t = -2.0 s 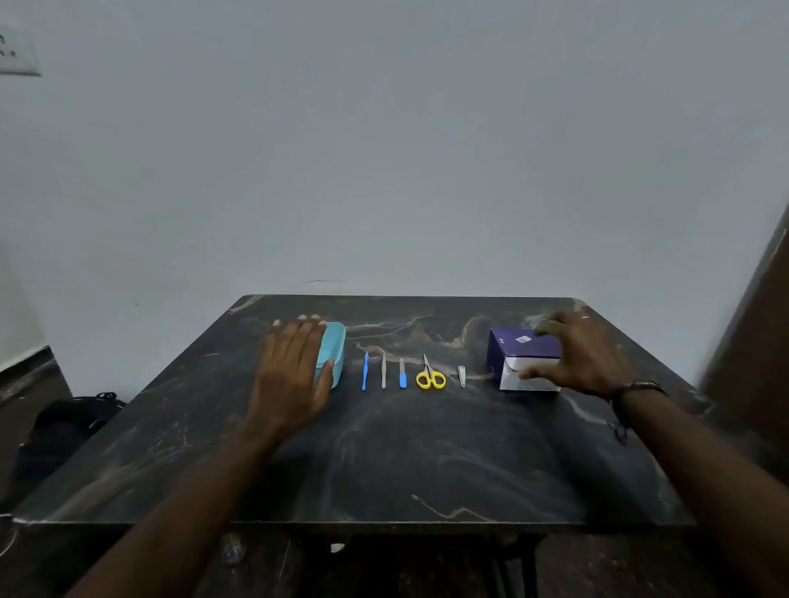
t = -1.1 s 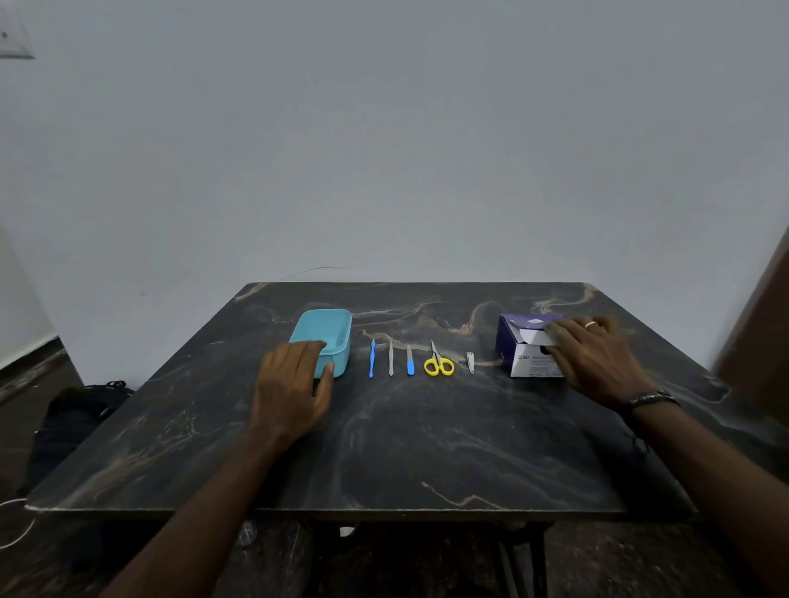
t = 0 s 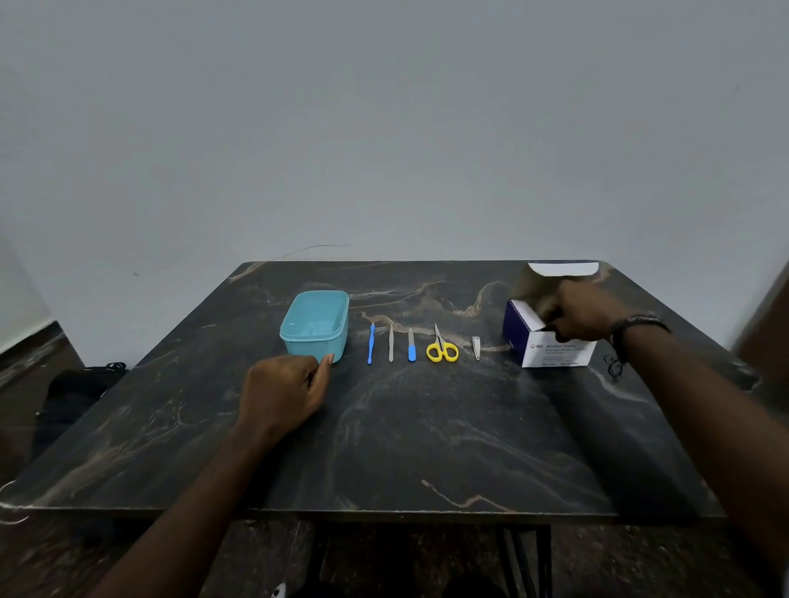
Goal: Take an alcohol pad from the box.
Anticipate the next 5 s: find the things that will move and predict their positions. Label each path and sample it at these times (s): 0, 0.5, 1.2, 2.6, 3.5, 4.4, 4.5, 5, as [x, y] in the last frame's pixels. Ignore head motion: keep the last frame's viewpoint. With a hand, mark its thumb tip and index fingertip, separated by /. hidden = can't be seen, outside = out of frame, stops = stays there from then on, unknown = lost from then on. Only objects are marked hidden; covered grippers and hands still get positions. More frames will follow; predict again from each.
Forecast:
alcohol pad wrapper: hidden hidden hidden hidden [422, 329] [399, 338] stops
left hand: [327, 368]/[312, 391] [327, 364]/[312, 388] [328, 361]/[311, 389] [328, 361]/[311, 389] [401, 337]/[404, 318] [383, 346]/[394, 329] [383, 348]/[395, 331] [383, 347]/[396, 336]
right hand: [562, 332]/[556, 334] [567, 334]/[551, 332] [565, 333]/[550, 326] [575, 304]/[571, 301] [430, 323]/[430, 321] [416, 343]/[409, 340] [412, 346]/[406, 346] [418, 339]/[412, 340]

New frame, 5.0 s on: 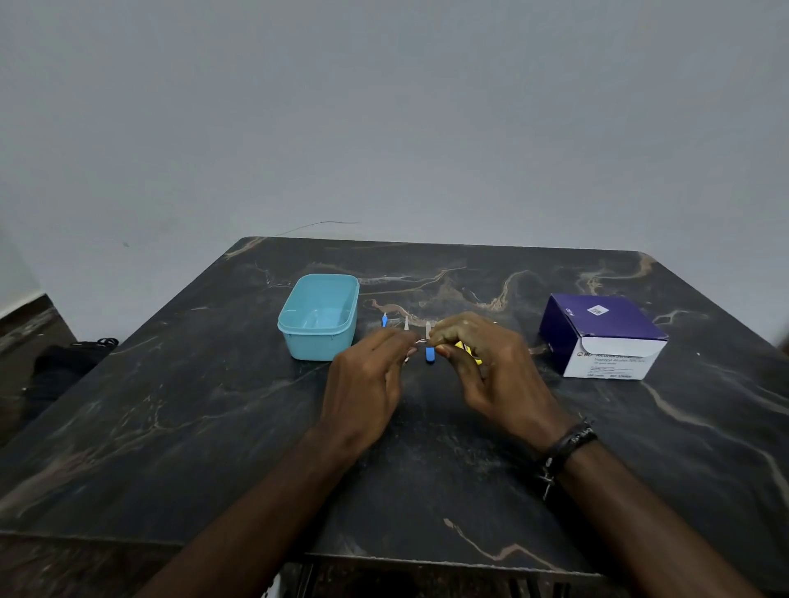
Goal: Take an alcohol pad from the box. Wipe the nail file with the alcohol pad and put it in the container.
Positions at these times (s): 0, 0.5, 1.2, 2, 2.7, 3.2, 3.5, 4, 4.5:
alcohol pad wrapper: [422, 343] [424, 344] [430, 355] [433, 356] [422, 350] [478, 289] [500, 299] [513, 302] [513, 302]
white alcohol pad: hidden hidden hidden hidden hidden hidden hidden [506, 284] [460, 324]
left hand: [399, 348]/[415, 335] [396, 355]/[416, 335] [402, 362]/[419, 339] [411, 358]/[423, 340] [411, 350]/[417, 321] [406, 344]/[405, 338] [383, 339]/[379, 348] [370, 341]/[361, 368] [385, 341]/[364, 355]
right hand: [443, 341]/[435, 342] [444, 347]/[435, 346] [441, 356]/[438, 358] [445, 363]/[449, 364] [432, 354]/[435, 348] [503, 288]/[508, 299] [520, 267]/[513, 276] [520, 277]/[514, 276] [462, 324]/[473, 315]

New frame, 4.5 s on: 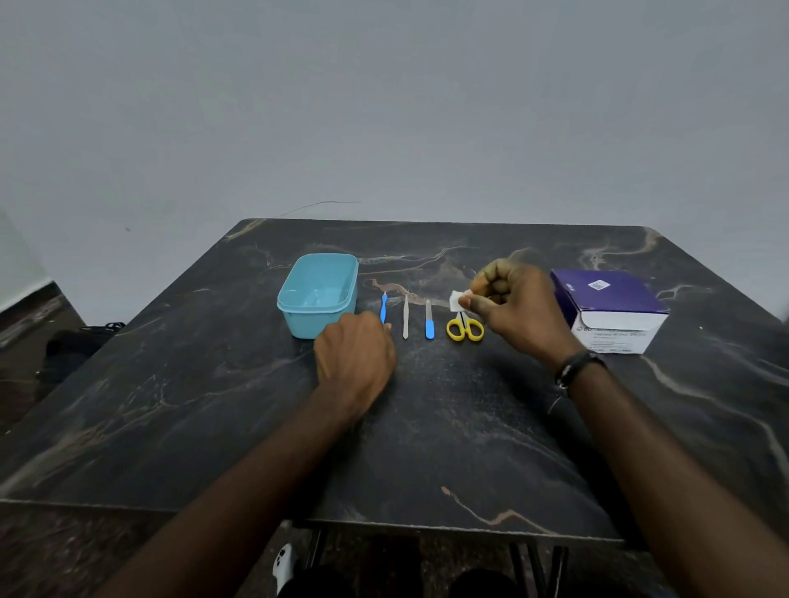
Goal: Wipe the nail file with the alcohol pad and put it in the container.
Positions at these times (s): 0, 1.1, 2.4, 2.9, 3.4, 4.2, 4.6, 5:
white alcohol pad: [459, 301] [475, 275] [474, 274] [491, 263] [485, 271] [423, 378] [428, 367] [430, 367]
blue plastic cuticle pusher: [383, 309] [450, 293] [452, 305] [461, 302] [456, 302] [407, 335] stops
left hand: [384, 318]/[364, 332] [424, 318]/[431, 329] [429, 326]/[434, 335] [431, 328]/[436, 334] [425, 320]/[432, 328] [384, 287]/[397, 308] [374, 285]/[392, 305] [378, 291]/[396, 307]
right hand: [461, 300]/[472, 291] [477, 274]/[468, 270] [474, 273]/[460, 282] [488, 261]/[476, 272] [482, 269]/[471, 279] [419, 374]/[417, 379] [421, 348]/[424, 364] [424, 349]/[419, 347]

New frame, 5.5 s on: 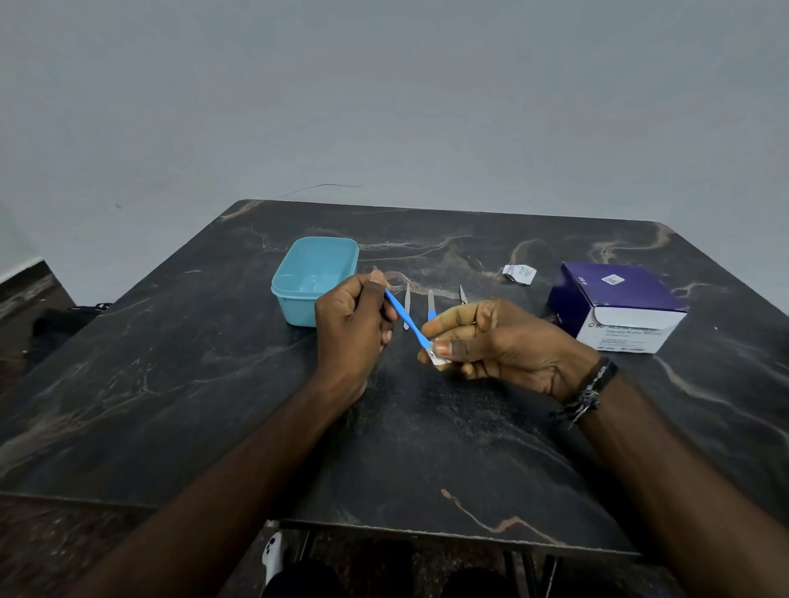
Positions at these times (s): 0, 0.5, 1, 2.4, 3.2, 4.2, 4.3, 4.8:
white alcohol pad: [438, 356] [439, 353] [426, 351] [419, 355] [414, 361] [436, 299] [444, 291] [439, 293]
blue plastic cuticle pusher: [408, 321] [412, 323] [415, 326] [417, 330] [413, 334] [444, 277] [452, 275] [447, 283]
left hand: [373, 274]/[393, 294] [383, 278]/[400, 301] [387, 279]/[404, 304] [402, 279]/[409, 300] [405, 280]/[404, 305] [441, 317]/[441, 329] [444, 319]/[445, 330] [441, 325]/[444, 338]
right hand: [440, 352]/[423, 335] [431, 344]/[426, 329] [438, 320]/[421, 324] [417, 350]/[415, 360] [412, 357]/[411, 372] [436, 296]/[429, 314] [443, 287]/[433, 304] [440, 294]/[430, 309]

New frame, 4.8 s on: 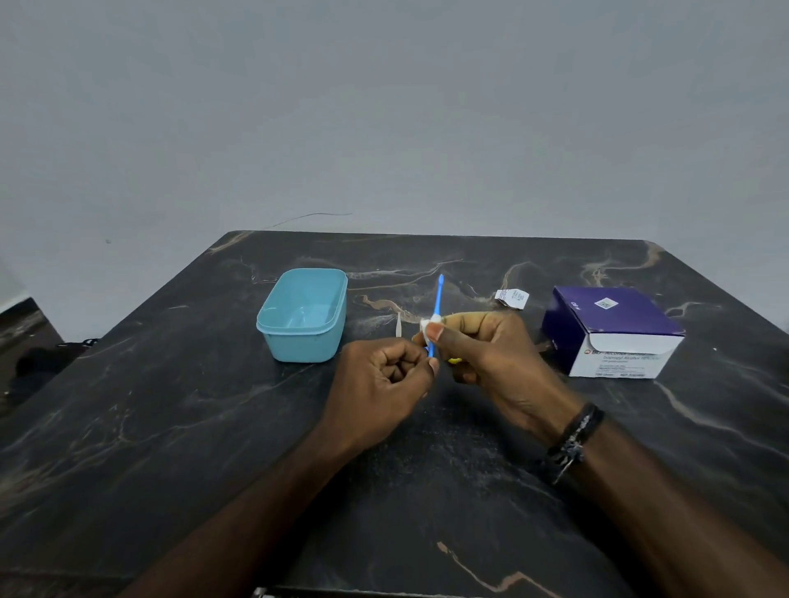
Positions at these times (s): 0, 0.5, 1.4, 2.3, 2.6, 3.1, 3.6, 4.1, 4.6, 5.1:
white alcohol pad: [429, 325] [436, 316] [443, 308] [404, 374] [419, 347] [413, 358] [430, 333] stops
blue plastic cuticle pusher: [436, 314] [440, 323] [414, 314] [395, 351] [415, 373] [410, 379] [358, 286] [313, 300] [327, 309] hidden
left hand: [432, 359]/[435, 372] [434, 363]/[436, 381] [379, 309]/[389, 314] [382, 312]/[383, 334] [404, 329]/[406, 346] [408, 331]/[411, 350] [351, 238]/[351, 264] [323, 264]/[293, 276] [324, 301]/[297, 298] [319, 300]/[302, 287]
right hand: [430, 326]/[420, 342] [436, 314]/[424, 330] [446, 308]/[435, 320] [399, 374]/[401, 379] [411, 354]/[410, 361] [408, 366]/[409, 370] [430, 329]/[428, 345] [433, 324]/[427, 338] stops

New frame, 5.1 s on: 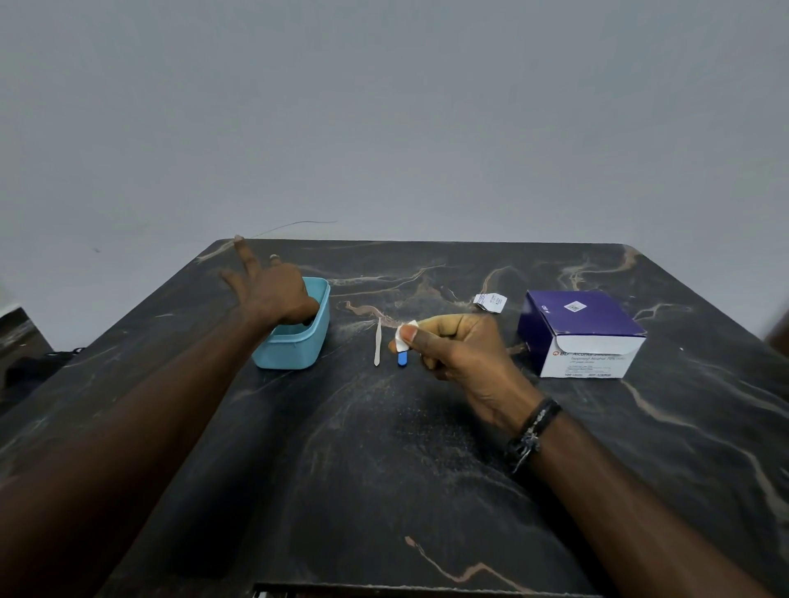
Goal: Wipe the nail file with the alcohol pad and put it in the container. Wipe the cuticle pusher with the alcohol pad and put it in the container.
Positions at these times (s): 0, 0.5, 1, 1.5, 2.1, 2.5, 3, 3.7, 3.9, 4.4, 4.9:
white alcohol pad: [406, 334] [416, 324] [445, 305] [433, 315] [434, 313] [429, 316] [418, 328] [438, 310] [427, 319] [441, 310] [420, 325]
silver metal tweezers: [377, 343] [377, 343] hidden hidden [416, 311] [412, 314] [419, 323] [428, 329] [424, 326] [432, 330] [423, 322]
left hand: [301, 307]/[285, 294] [360, 252]/[351, 251] [389, 338]/[383, 341] [380, 344]/[374, 346] [409, 330]/[408, 348] [405, 334]/[406, 348] [415, 345]/[412, 347] [418, 352]/[422, 355] [413, 349]/[418, 354] [420, 355]/[426, 356] [416, 351]/[419, 352]
right hand: [403, 328]/[401, 342] [415, 315]/[410, 331] [448, 300]/[442, 306] [441, 312]/[433, 312] [442, 310]/[433, 316] [433, 312]/[427, 318] [426, 325]/[419, 338] [440, 303]/[437, 317] [431, 313]/[426, 328] [441, 302]/[436, 315] [425, 321]/[420, 336]

